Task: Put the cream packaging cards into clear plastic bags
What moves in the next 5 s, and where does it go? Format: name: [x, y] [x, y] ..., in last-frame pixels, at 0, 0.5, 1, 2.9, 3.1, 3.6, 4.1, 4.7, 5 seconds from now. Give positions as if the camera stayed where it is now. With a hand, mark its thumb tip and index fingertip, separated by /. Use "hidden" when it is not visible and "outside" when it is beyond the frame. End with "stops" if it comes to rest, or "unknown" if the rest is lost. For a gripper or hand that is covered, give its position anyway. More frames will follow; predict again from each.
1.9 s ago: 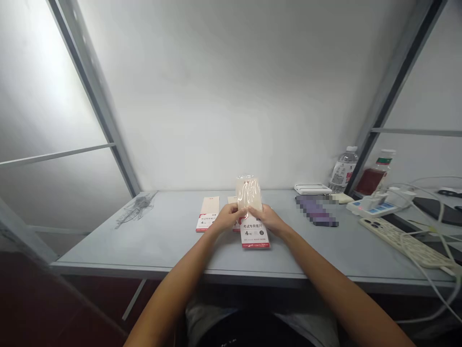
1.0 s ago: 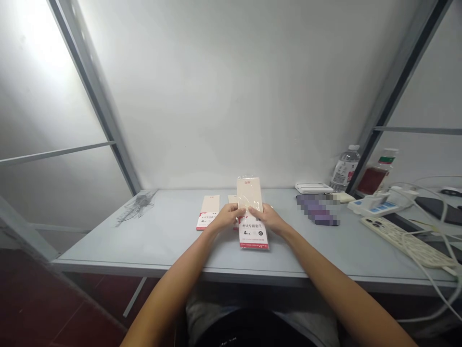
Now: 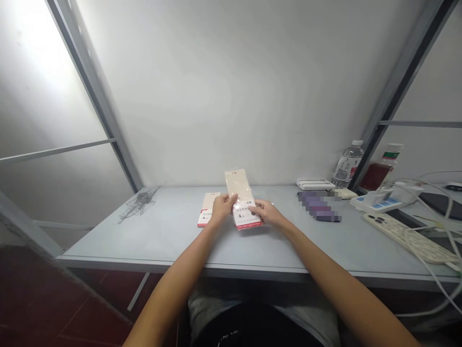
cream packaging card with red edge: [208, 209] [208, 209] [212, 209] hidden [245, 216] [238, 205] [234, 202] [231, 199] [231, 198]
clear plastic bag: [242, 198] [242, 207] [242, 207] hidden hidden hidden hidden hidden hidden
clear plastic bag: hidden [277, 210] [278, 210] [265, 193] [263, 194] [263, 189] [257, 195] [253, 195] [250, 197]
left hand: [238, 195]/[236, 204] [224, 197]/[218, 196] [220, 213]/[207, 207] unknown
right hand: [248, 207]/[246, 209] [263, 200]/[265, 206] [270, 210]/[283, 203] [272, 189]/[272, 179] [271, 189]/[270, 179] [274, 186]/[264, 181] [268, 189]/[256, 188] [262, 193]/[249, 197] [258, 195]/[246, 200]

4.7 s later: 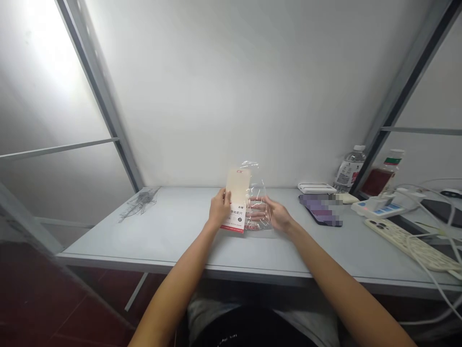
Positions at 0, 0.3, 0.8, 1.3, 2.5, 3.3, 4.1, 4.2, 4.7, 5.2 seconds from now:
cream packaging card with red edge: [236, 200] [236, 200] [236, 198] [233, 198] [248, 201] [254, 202] [255, 201] [253, 201] [250, 206] [249, 206]
left hand: [230, 192]/[232, 193] [229, 191]/[231, 192] [229, 192]/[231, 193] [224, 189]/[227, 191] [240, 195]/[236, 182] [246, 201]/[249, 205] [238, 193]/[243, 199] [243, 196]/[243, 203] [247, 201]/[243, 208] [245, 202]/[243, 206]
right hand: [264, 195]/[251, 199] [260, 197]/[248, 202] [259, 198]/[247, 204] [253, 204]/[244, 206] [248, 207]/[241, 212] [253, 204]/[245, 208] [252, 205]/[247, 206] [251, 206]/[246, 208] [248, 212]/[245, 214] [246, 213]/[242, 214]

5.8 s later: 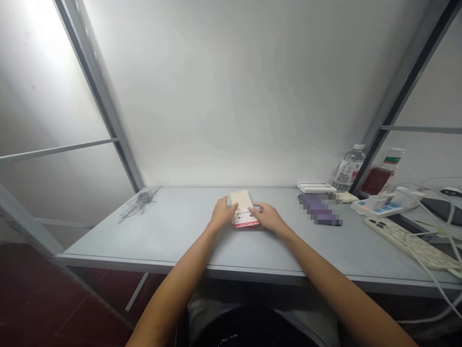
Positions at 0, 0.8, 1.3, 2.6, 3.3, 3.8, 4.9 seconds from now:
cream packaging card with red edge: [243, 208] [244, 211] [244, 211] [252, 208] [253, 215] [252, 212] [255, 218]
clear plastic bag: [243, 207] [244, 210] [244, 210] [252, 206] [253, 213] [252, 211] [255, 216]
left hand: [237, 203]/[229, 198] [236, 207]/[229, 215] [239, 209]/[233, 217] [246, 216]/[245, 219] [245, 214]/[243, 224] [245, 212]/[246, 210] [247, 219]/[250, 225]
right hand: [250, 208]/[250, 208] [261, 200]/[260, 207] [255, 209]/[256, 214] [254, 204]/[255, 213] [253, 206]/[255, 217] [256, 208]/[260, 217] [258, 210]/[263, 219]

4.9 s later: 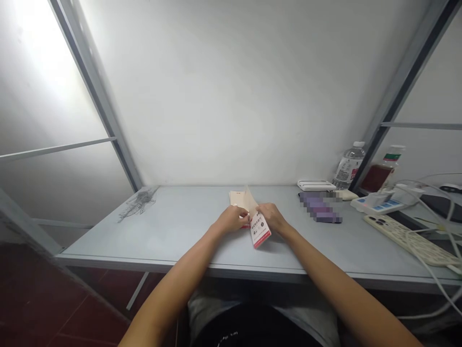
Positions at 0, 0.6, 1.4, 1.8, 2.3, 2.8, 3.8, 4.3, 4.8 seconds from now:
cream packaging card with red edge: [255, 217] [256, 216] [258, 216] [258, 216] [255, 213] [253, 198] [254, 200] [247, 204] [247, 203]
clear plastic bag: [255, 215] [256, 214] [258, 214] [258, 214] [256, 211] [253, 195] [254, 198] [249, 202] [250, 202]
left hand: [246, 218]/[249, 223] [249, 218]/[247, 224] [249, 216]/[251, 222] [249, 214]/[246, 223] [246, 210]/[247, 213] [237, 198]/[238, 192] [247, 200]/[245, 202] [242, 197]/[239, 205] [240, 195]/[235, 204]
right hand: [257, 208]/[263, 218] [258, 208]/[266, 216] [261, 205]/[268, 214] [261, 205]/[267, 215] [259, 204]/[263, 214] [260, 203]/[257, 201] [259, 202]/[256, 195] unknown

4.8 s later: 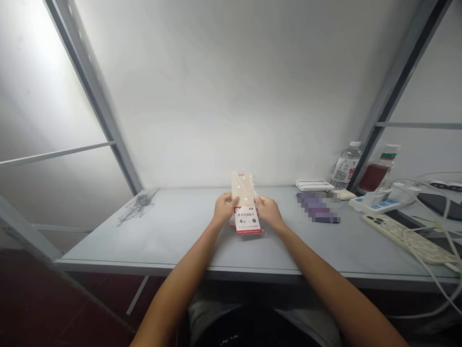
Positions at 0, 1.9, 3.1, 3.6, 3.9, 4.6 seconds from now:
cream packaging card with red edge: hidden [241, 206] [250, 212] stops
cream packaging card with red edge: [245, 204] [204, 209] stops
clear plastic bag: hidden [241, 205] [251, 210] stops
clear plastic bag: [248, 203] [276, 208] stops
left hand: [238, 197]/[233, 206] [234, 210]/[234, 215] [239, 214]/[242, 215] [242, 211]/[242, 212] [242, 210]/[242, 210] [240, 208]/[242, 215]
right hand: [256, 198]/[253, 206] [263, 197]/[263, 201] [254, 217]/[258, 221] [254, 217]/[255, 223] stops

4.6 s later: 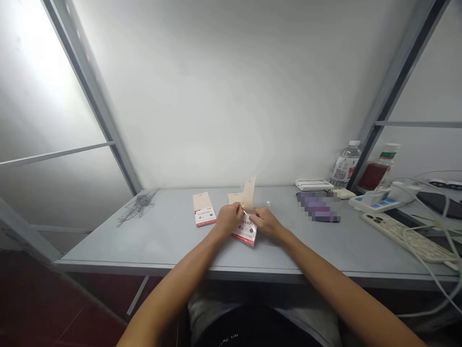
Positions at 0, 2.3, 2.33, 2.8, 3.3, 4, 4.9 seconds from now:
cream packaging card with red edge: [247, 212] [206, 202] [205, 204] [202, 209] stops
cream packaging card in clear bag: [235, 200] [235, 200] [235, 200] [235, 200] [235, 200] [249, 205] [250, 209]
clear plastic bag: [249, 210] [274, 205] stops
left hand: [240, 208]/[242, 214] [202, 201]/[200, 198] [201, 203]/[199, 199] [224, 204]/[217, 202] [230, 212]/[232, 216] [243, 206]/[243, 203] [242, 212]/[243, 215]
right hand: [251, 217]/[254, 223] [281, 201]/[281, 206] [281, 202]/[282, 207] [284, 188]/[281, 189] [256, 199]/[254, 206] [248, 207]/[248, 212] [253, 211]/[254, 216]

